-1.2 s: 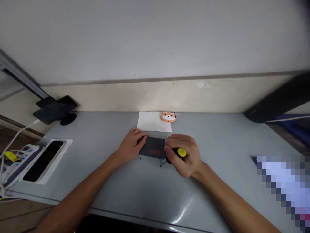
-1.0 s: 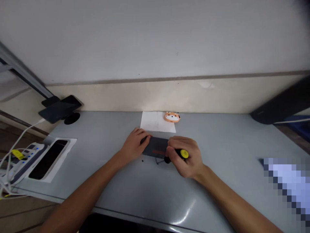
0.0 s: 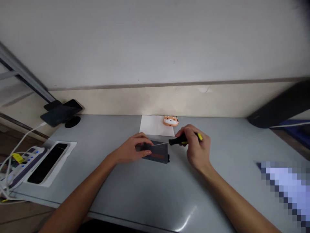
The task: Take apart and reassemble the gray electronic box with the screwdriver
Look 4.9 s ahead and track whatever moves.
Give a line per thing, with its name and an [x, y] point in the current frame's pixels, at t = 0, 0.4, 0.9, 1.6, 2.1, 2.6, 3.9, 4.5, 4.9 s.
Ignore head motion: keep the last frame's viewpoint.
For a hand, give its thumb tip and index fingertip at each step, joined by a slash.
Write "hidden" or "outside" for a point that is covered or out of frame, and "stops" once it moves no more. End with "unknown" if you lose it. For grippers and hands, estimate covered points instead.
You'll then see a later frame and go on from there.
black and yellow screwdriver: [180, 139] [178, 138] [187, 130] [193, 130] [195, 130] [188, 135] [166, 154] [169, 152] [179, 141]
gray electronic box with circuit board: [155, 152] [155, 151] [155, 151] [155, 151] [155, 151] [155, 151] [138, 156] [139, 156] [140, 158]
gray box cover with red lettering: [155, 151] [155, 150] [155, 150] [155, 150] [155, 150] [156, 150] [139, 156] [139, 156] [141, 158]
left hand: [151, 151]/[154, 147] [152, 146]/[153, 147] [146, 127]/[147, 128] [146, 130]/[148, 130] [144, 130]/[147, 127] [150, 149]/[150, 139] [140, 140]/[146, 143] [144, 146]/[147, 141] [151, 151]/[154, 148]
right hand: [184, 128]/[177, 138] [182, 126]/[177, 136] [193, 120]/[185, 128] [195, 124]/[190, 130] [199, 122]/[192, 129] [191, 125]/[185, 133] [165, 141]/[164, 153] [171, 139]/[168, 150] [184, 129]/[177, 138]

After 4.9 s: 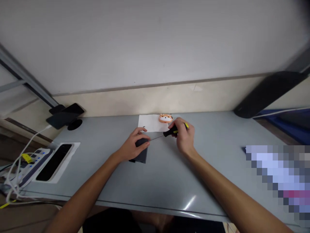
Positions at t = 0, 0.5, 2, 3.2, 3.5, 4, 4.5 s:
black and yellow screwdriver: [171, 131] [173, 129] [179, 125] [186, 135] [169, 144] [176, 136] [182, 133]
gray electronic box with circuit board: [139, 151] [138, 150] [138, 151] [155, 151] [153, 150] [151, 147] [150, 147]
gray box cover with red lettering: [140, 151] [138, 150] [139, 150] [160, 150] [159, 146] [167, 143] [177, 144]
left hand: [148, 144]/[151, 141] [141, 133]/[141, 134] [141, 148]/[144, 139] [155, 164]/[154, 142] [158, 166]/[156, 141] [152, 161]/[153, 136] [148, 157]/[150, 137]
right hand: [175, 121]/[170, 129] [177, 119]/[172, 127] [184, 117]/[178, 123] [185, 126]/[185, 136] [166, 135]/[166, 145] [172, 128]/[173, 139] [178, 125]/[181, 135]

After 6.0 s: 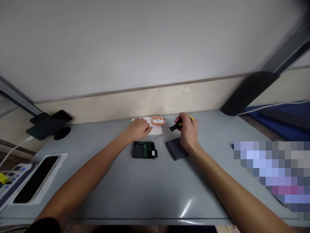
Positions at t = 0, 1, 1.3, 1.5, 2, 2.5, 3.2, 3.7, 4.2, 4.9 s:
black and yellow screwdriver: [177, 125] [155, 137] [155, 137] [146, 132] [140, 129] [142, 129] [142, 126] [146, 127] stops
left hand: [151, 129]/[146, 133] [134, 140]/[136, 142] [136, 142]/[138, 143] stops
right hand: [181, 114]/[177, 122] [152, 132]/[154, 139] [151, 131]/[154, 138] [142, 126]/[145, 129] [141, 120]/[139, 124] [147, 116]/[144, 121] [148, 114]/[143, 120] [153, 115]/[148, 123] stops

